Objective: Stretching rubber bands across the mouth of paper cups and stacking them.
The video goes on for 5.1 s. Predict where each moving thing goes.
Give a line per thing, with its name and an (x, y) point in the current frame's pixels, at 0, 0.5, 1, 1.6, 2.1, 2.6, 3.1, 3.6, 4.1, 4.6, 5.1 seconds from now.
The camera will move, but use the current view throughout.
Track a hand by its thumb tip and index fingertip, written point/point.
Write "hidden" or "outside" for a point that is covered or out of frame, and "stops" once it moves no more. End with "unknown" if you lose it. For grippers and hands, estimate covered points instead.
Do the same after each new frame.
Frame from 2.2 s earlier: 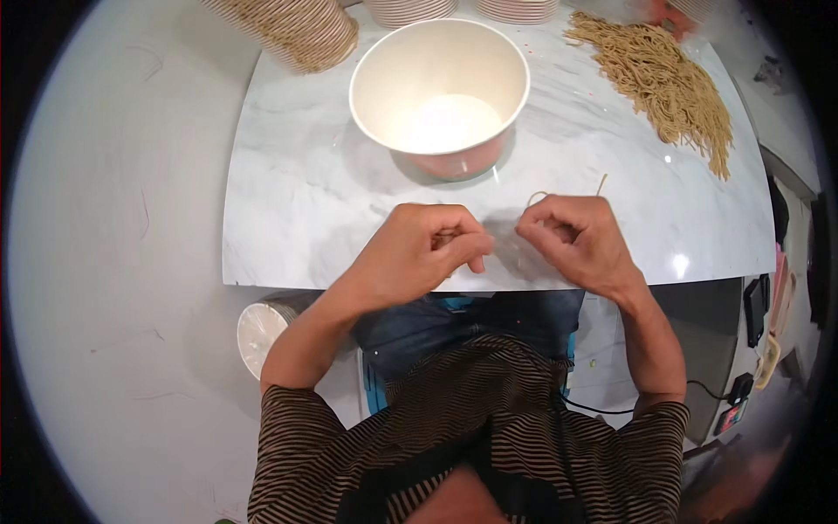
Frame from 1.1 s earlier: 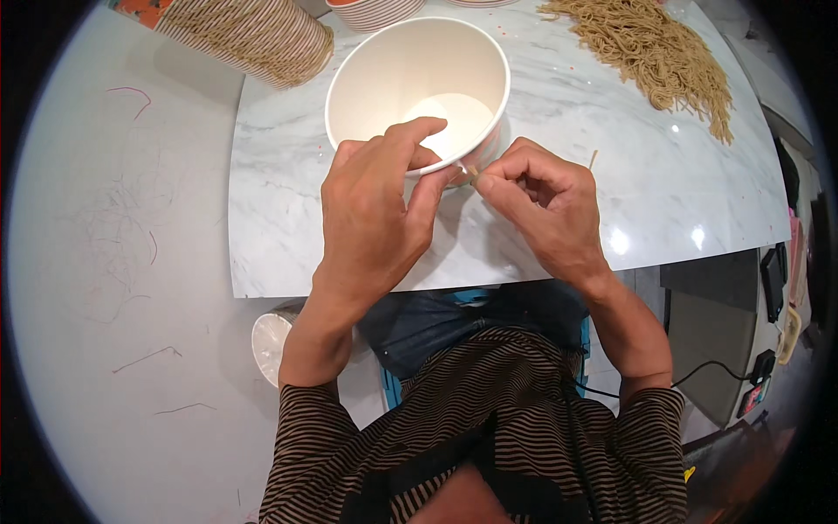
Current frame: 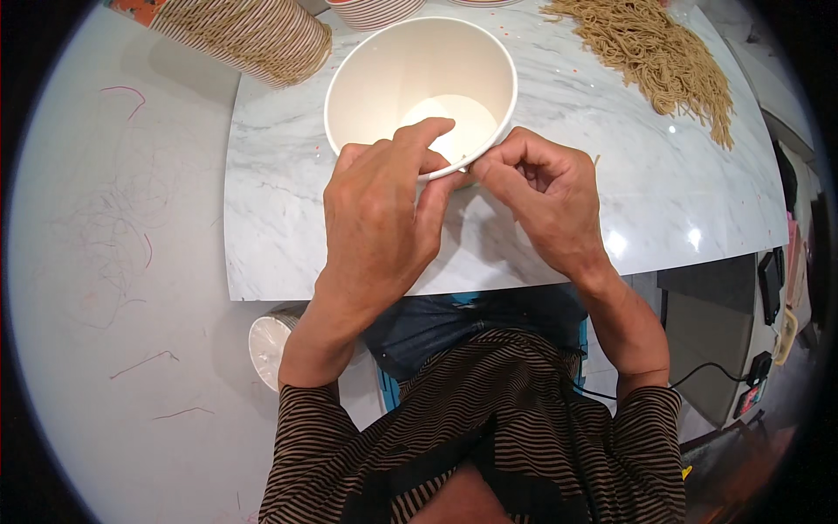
orange paper cup with white interior: (422, 101) (423, 99) (422, 94) (408, 92) (359, 154) (359, 154) (359, 154) (366, 152) (392, 140) (373, 140) (352, 121)
tan string band: (517, 186) (520, 193) (522, 200) (509, 160) (471, 194) (457, 149) (499, 170) (494, 171) (512, 166) (504, 170) (504, 159)
left hand: (447, 175)/(450, 129) (450, 147)/(464, 128) (461, 148)/(459, 149) (446, 135)/(409, 106) (386, 124)/(390, 105) (428, 175)/(426, 157) (468, 179)/(472, 166) (460, 155)/(460, 146) (473, 166)/(464, 163) (471, 158)/(466, 153) (465, 151)/(459, 147)
right hand: (480, 167)/(479, 176) (483, 165)/(480, 171) (490, 166)/(491, 174) (504, 143)/(511, 95) (449, 146)/(449, 144) (445, 172)/(439, 160) (473, 167)/(472, 133) (519, 184)/(512, 179) (516, 152)/(488, 123) (497, 164)/(499, 151) (505, 136)/(504, 139)

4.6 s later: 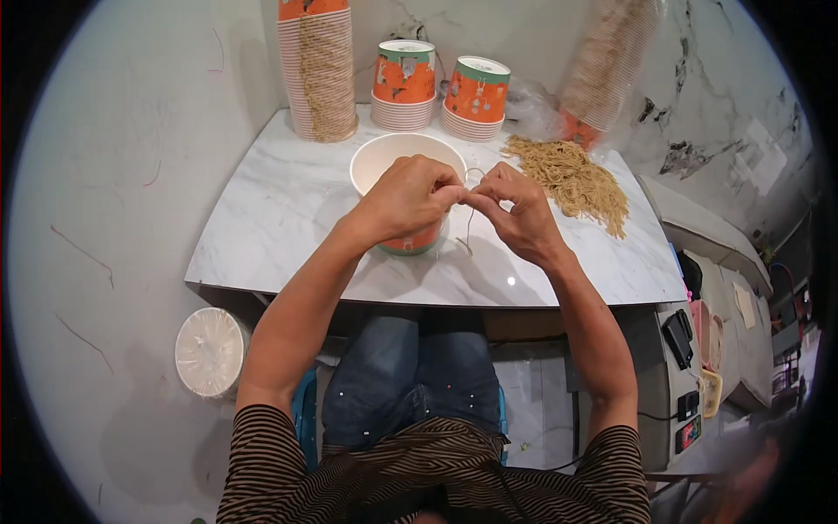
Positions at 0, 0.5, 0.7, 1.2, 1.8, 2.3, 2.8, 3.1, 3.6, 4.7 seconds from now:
tan string band: (471, 210) (471, 207) (460, 209) (456, 204) (446, 213) (449, 211) (451, 212) (449, 217) (448, 214) (455, 201)
left hand: (459, 194)/(452, 198) (455, 192)/(447, 196) (449, 188)/(442, 193) (439, 181)/(436, 180) (432, 194)/(445, 172) (443, 199)/(448, 181) (435, 182)/(440, 178) (428, 174)/(432, 175) (428, 179)/(432, 177) (414, 174)/(420, 171)
right hand: (468, 207)/(470, 201) (474, 195)/(470, 200) (466, 205)/(462, 209) (457, 203)/(455, 203) (450, 202)/(445, 208) (453, 192)/(448, 200) (450, 189)/(445, 181) (439, 196)/(435, 180) (432, 190)/(426, 185) (434, 193)/(436, 189)

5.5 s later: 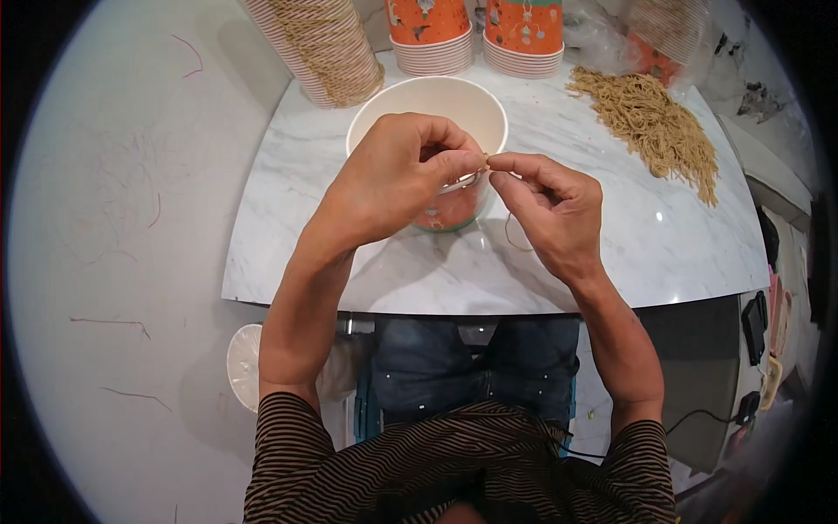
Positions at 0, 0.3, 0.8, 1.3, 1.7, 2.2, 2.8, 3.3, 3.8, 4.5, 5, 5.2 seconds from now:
orange paper cup with white interior: (431, 141) (431, 141) (431, 141) (431, 141) (431, 141) (431, 141) (431, 144) (437, 143) (438, 142) (435, 146) (417, 142) (410, 148)
tan string band: (509, 210) (510, 222) (506, 205) (512, 209) (517, 209) (519, 209) (521, 209) (525, 210) (529, 203) (557, 207) (542, 216) (515, 232)
left hand: (471, 159)/(467, 169) (476, 163)/(470, 172) (474, 161)/(468, 169) (464, 171)/(463, 170) (462, 157)/(462, 159) (464, 152)/(470, 138) (463, 158)/(470, 146) (461, 165)/(468, 153) (466, 157)/(472, 147) (518, 198)/(521, 188) (459, 187)/(469, 173) (466, 181)/(474, 149)
right hand: (500, 181)/(490, 163) (492, 183)/(492, 160) (498, 178)/(497, 160) (505, 175)/(506, 162) (510, 174)/(508, 164) (511, 177)/(509, 171) (514, 179)/(512, 178) (519, 182)/(517, 186) (538, 201)/(528, 211) (571, 204)/(555, 213) (558, 226)/(551, 231) (531, 241)/(528, 240)

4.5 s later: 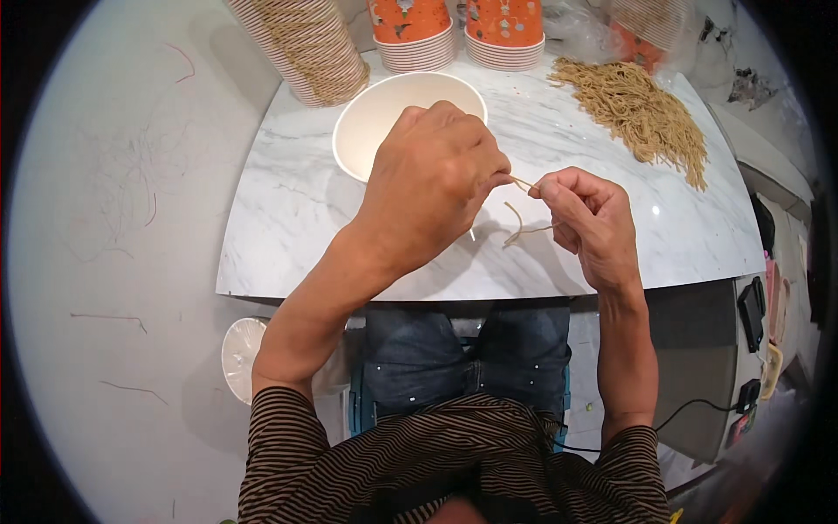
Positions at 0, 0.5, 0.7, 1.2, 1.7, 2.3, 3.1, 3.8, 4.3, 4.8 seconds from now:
orange paper cup with white interior: (410, 135) (394, 133) (387, 139) (387, 141) (390, 144) (401, 153) (372, 141) (373, 124) (379, 112) (377, 112)
tan string band: (532, 189) (521, 201) (494, 217) (457, 169) (449, 170) (470, 214) (409, 113) (458, 74) (461, 82) (461, 111)
left hand: (492, 182)/(494, 171) (436, 175)/(444, 160) (442, 168)/(447, 136) (441, 177)/(441, 133) (443, 190)/(449, 140) (396, 183)/(411, 158) (477, 230)/(485, 182) (379, 171)/(388, 138) (484, 149)/(478, 135) (464, 136)/(459, 137)
right hand: (546, 185)/(531, 196) (539, 211)/(533, 217) (513, 227)/(511, 227) (456, 187)/(450, 181) (459, 171)/(455, 190) (477, 223)/(479, 242) (561, 0)/(515, 11) (524, 69)/(500, 80) (523, 87)/(491, 98) (485, 137)/(466, 96)

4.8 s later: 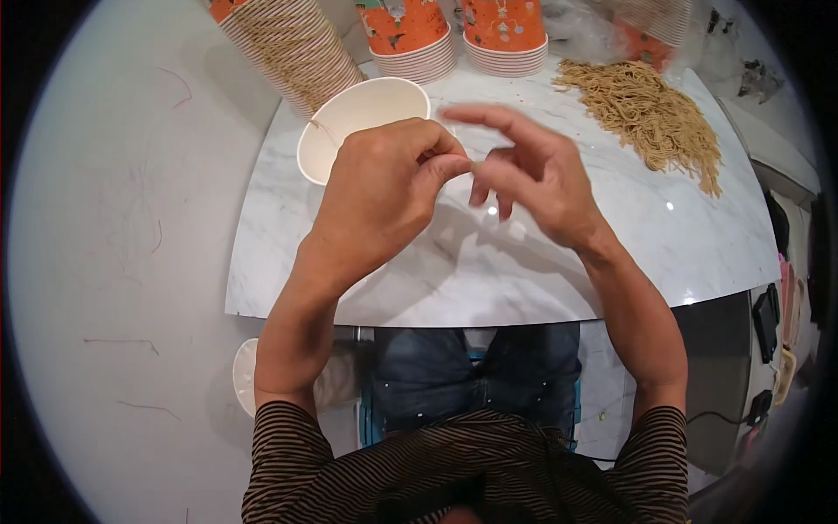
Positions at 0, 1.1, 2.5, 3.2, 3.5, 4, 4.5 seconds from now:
orange paper cup with white interior: (367, 138) (391, 151) (385, 159) (385, 160) (389, 162) (382, 163) (381, 165)
tan string band: (452, 135) (442, 94) (431, 96) (434, 97) (436, 98) (424, 101) (417, 103)
left hand: (456, 163)/(451, 163) (414, 190)/(410, 163) (412, 201)/(415, 167) (410, 201)/(416, 167) (414, 205)/(420, 172) (400, 185)/(422, 161) (417, 188)/(429, 179)
right hand: (478, 163)/(458, 116) (561, 84)/(544, 78) (462, 191)/(469, 186) (461, 193)/(464, 190) (458, 193)/(464, 190) (452, 200)/(458, 193) (452, 193)/(456, 184)

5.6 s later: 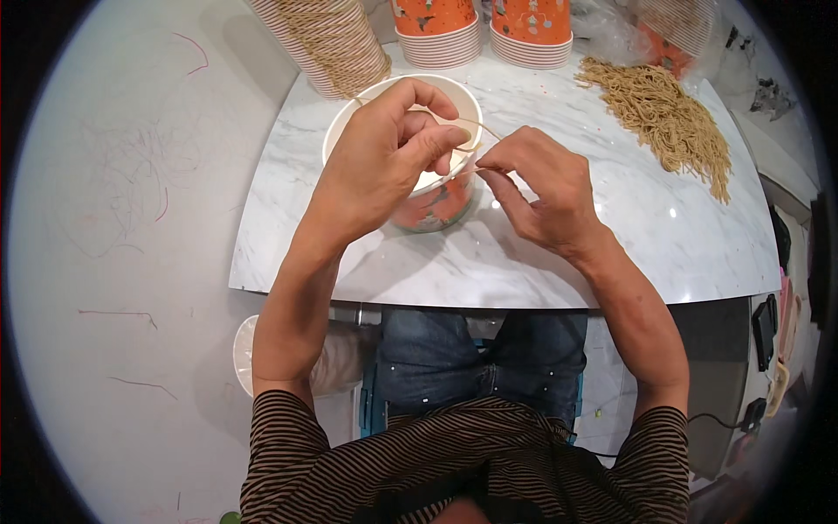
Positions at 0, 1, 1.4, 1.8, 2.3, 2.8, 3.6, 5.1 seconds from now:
orange paper cup with white interior: (409, 147) (460, 145) (450, 147) (437, 147) (449, 134) (428, 143) (412, 148) (438, 100)
tan string band: (465, 121) (499, 119) (492, 114) (484, 113) (490, 103) (496, 122) (456, 116) (464, 82)
left hand: (458, 128)/(451, 126) (499, 156)/(493, 170) (492, 144)/(485, 160) (476, 139)/(472, 141) (466, 151)/(463, 125) (482, 149)/(484, 114) (472, 175)/(455, 94) (477, 150)/(478, 130)
right hand: (486, 177)/(485, 161) (529, 150)/(529, 146) (505, 174)/(505, 153) (499, 168)/(500, 157) (508, 148)/(508, 141) (497, 161)/(497, 150) (487, 167)/(487, 156) (504, 155)/(507, 136)

